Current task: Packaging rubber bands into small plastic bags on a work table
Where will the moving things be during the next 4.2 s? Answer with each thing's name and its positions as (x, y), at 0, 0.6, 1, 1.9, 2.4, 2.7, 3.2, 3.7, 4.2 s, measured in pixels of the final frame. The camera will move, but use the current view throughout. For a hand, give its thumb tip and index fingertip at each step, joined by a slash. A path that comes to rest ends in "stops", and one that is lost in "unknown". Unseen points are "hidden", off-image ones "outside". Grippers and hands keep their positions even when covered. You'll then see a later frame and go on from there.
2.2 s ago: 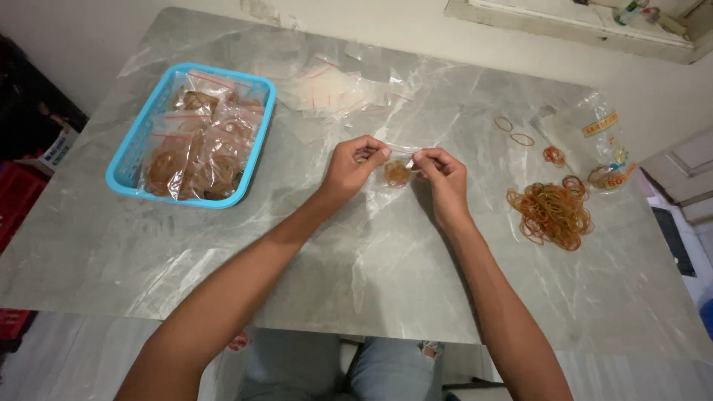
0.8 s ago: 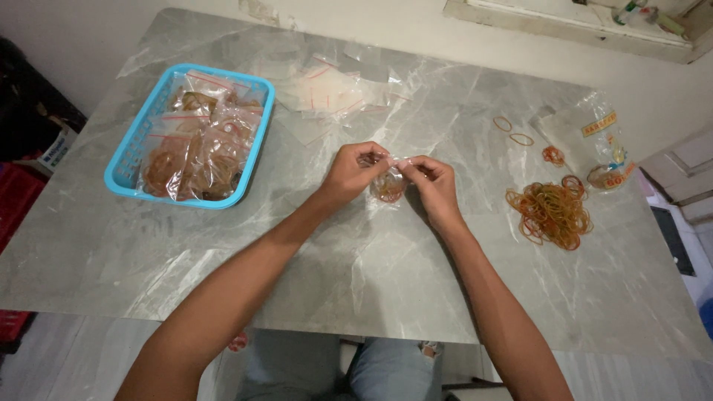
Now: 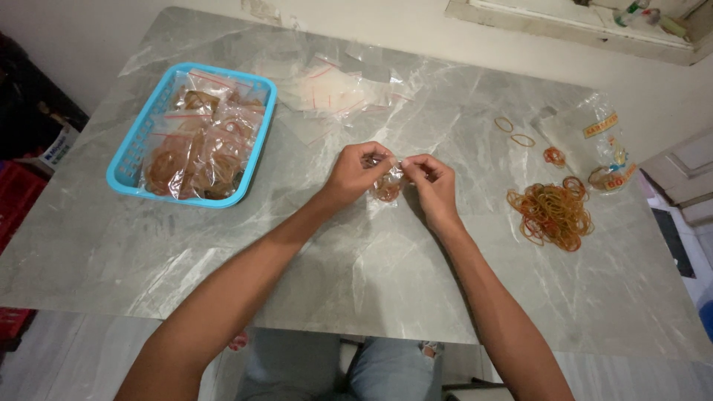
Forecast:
small zip bag filled with rubber bands: (388, 182) (391, 173) (397, 166) (156, 114) (159, 162) (152, 163) stops
left hand: (394, 161)/(395, 157) (392, 152)/(394, 147) (397, 161)/(395, 153) (136, 100)/(136, 104) (147, 147)/(140, 142) (139, 145)/(137, 142) (122, 139)/(120, 136) (351, 132)/(350, 112) (388, 156)/(390, 142)
right hand: (404, 162)/(404, 162) (400, 164)/(402, 159) (409, 156)/(410, 153) (431, 148)/(409, 155) (427, 149)/(406, 155) (428, 149)/(408, 155) (426, 147)/(405, 155) (431, 148)/(412, 151) (423, 148)/(423, 145)

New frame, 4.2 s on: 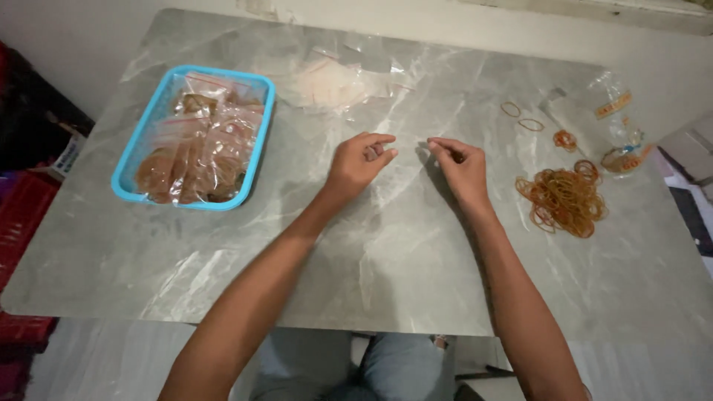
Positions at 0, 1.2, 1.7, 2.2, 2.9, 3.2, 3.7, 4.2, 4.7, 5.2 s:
pinched tan rubber band: hidden (548, 164) (453, 155) (412, 162) (405, 163) stops
yellow-brown rubber band: hidden hidden hidden hidden hidden hidden hidden (528, 159) (452, 164) (412, 176)
right hand: (429, 143)/(428, 140) (554, 161)/(553, 156) (461, 152)/(462, 149) (414, 168)/(417, 164) (468, 155)/(477, 149) (530, 172)/(534, 169) (525, 186)/(529, 185) (536, 155)/(542, 156) (456, 160)/(463, 155) (414, 174)/(416, 174)

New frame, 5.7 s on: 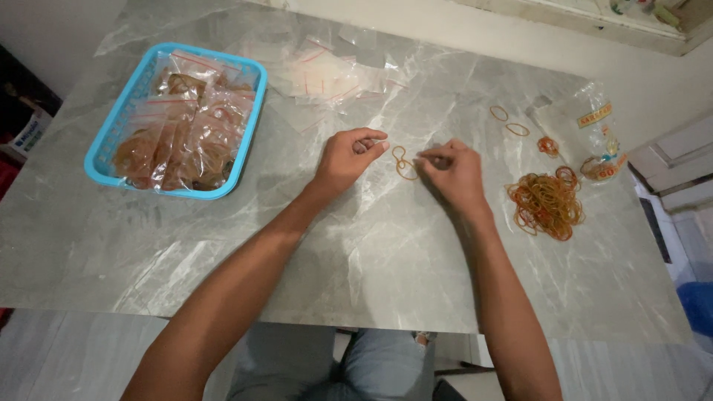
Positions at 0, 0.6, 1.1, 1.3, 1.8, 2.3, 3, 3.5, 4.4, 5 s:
yellow-brown rubber band: hidden hidden (515, 177) (521, 169) (459, 148) (404, 165) (406, 170) (406, 170) (406, 170) hidden
yellow-brown rubber band: hidden hidden hidden hidden hidden hidden hidden (542, 174) (426, 159) (405, 169)
right hand: (419, 164)/(418, 158) (501, 192)/(508, 179) (519, 179)/(521, 175) (531, 168)/(532, 162) (465, 146)/(468, 140) (406, 167)/(406, 156) (517, 166)/(526, 165) (554, 170)/(553, 169) (430, 157)/(431, 151) (405, 180)/(407, 176)

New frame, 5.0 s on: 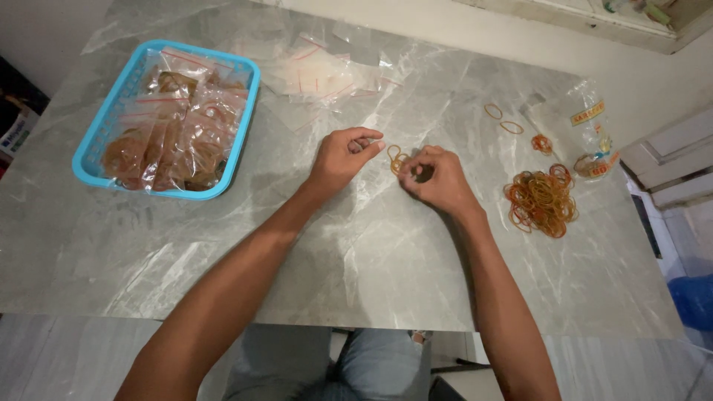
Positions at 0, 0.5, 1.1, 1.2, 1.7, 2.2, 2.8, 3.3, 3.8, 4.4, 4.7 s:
yellow-brown rubber band: hidden hidden hidden hidden (541, 167) (529, 149) (405, 158) (404, 159) hidden hidden hidden
dark green rubber band: hidden hidden hidden hidden hidden hidden hidden hidden hidden (543, 175) (549, 161)
right hand: (400, 179)/(403, 174) (395, 167)/(399, 165) (515, 165)/(529, 164) (518, 174)/(533, 181) (555, 169)/(552, 165) (535, 142)/(537, 146) (409, 159)/(411, 156) (420, 155)/(426, 152) (546, 163)/(547, 157) (550, 173)/(547, 176) (565, 164)/(562, 166)

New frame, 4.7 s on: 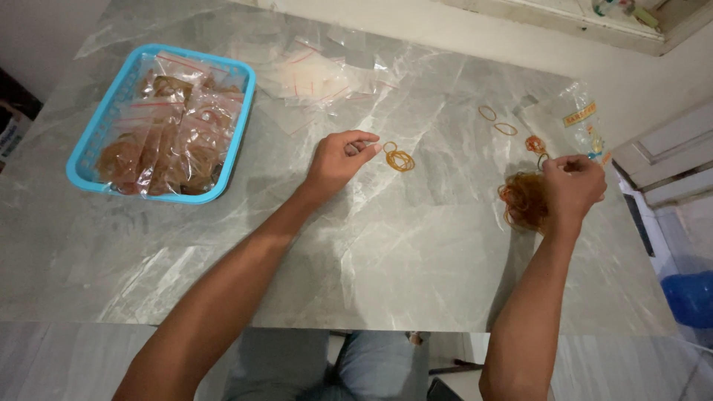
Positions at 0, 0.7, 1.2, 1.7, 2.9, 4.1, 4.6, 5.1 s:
dark green rubber band: (544, 163) (467, 148) (404, 161) stops
yellow-brown rubber band: hidden hidden hidden hidden (550, 168) (405, 162) (408, 164) hidden
right hand: (559, 166)/(556, 167) (479, 146)/(477, 143) (412, 161)/(413, 156) (449, 152)/(450, 143) (590, 163)/(583, 175) (408, 160)/(408, 153) (434, 151)/(437, 144) (503, 170)/(514, 167)

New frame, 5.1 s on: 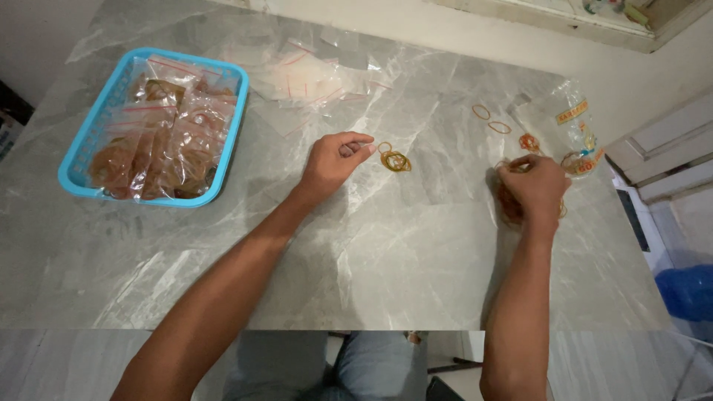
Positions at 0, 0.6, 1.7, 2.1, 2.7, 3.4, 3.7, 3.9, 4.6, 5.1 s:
yellow-brown rubber band: (502, 167) (526, 163) (396, 162) (402, 166) hidden hidden hidden hidden hidden hidden
yellow-brown rubber band: hidden hidden hidden hidden (499, 163) (402, 160) (395, 161) (395, 162) hidden hidden
left hand: (370, 151)/(370, 143) (373, 148)/(374, 145) (370, 152)/(371, 144) (370, 151)/(370, 144) (370, 151)/(370, 143) (372, 151)/(371, 143) (370, 151)/(370, 144) (370, 152)/(370, 144) (321, 127)/(313, 116) (325, 128)/(321, 133)
right hand: (496, 168)/(507, 165) (535, 163)/(537, 166) (392, 168)/(401, 166) (472, 155)/(478, 151) (500, 166)/(506, 165) (414, 161)/(415, 158) (402, 172)/(402, 167) (406, 167)/(406, 162) (399, 157)/(399, 148) (400, 157)/(400, 148)

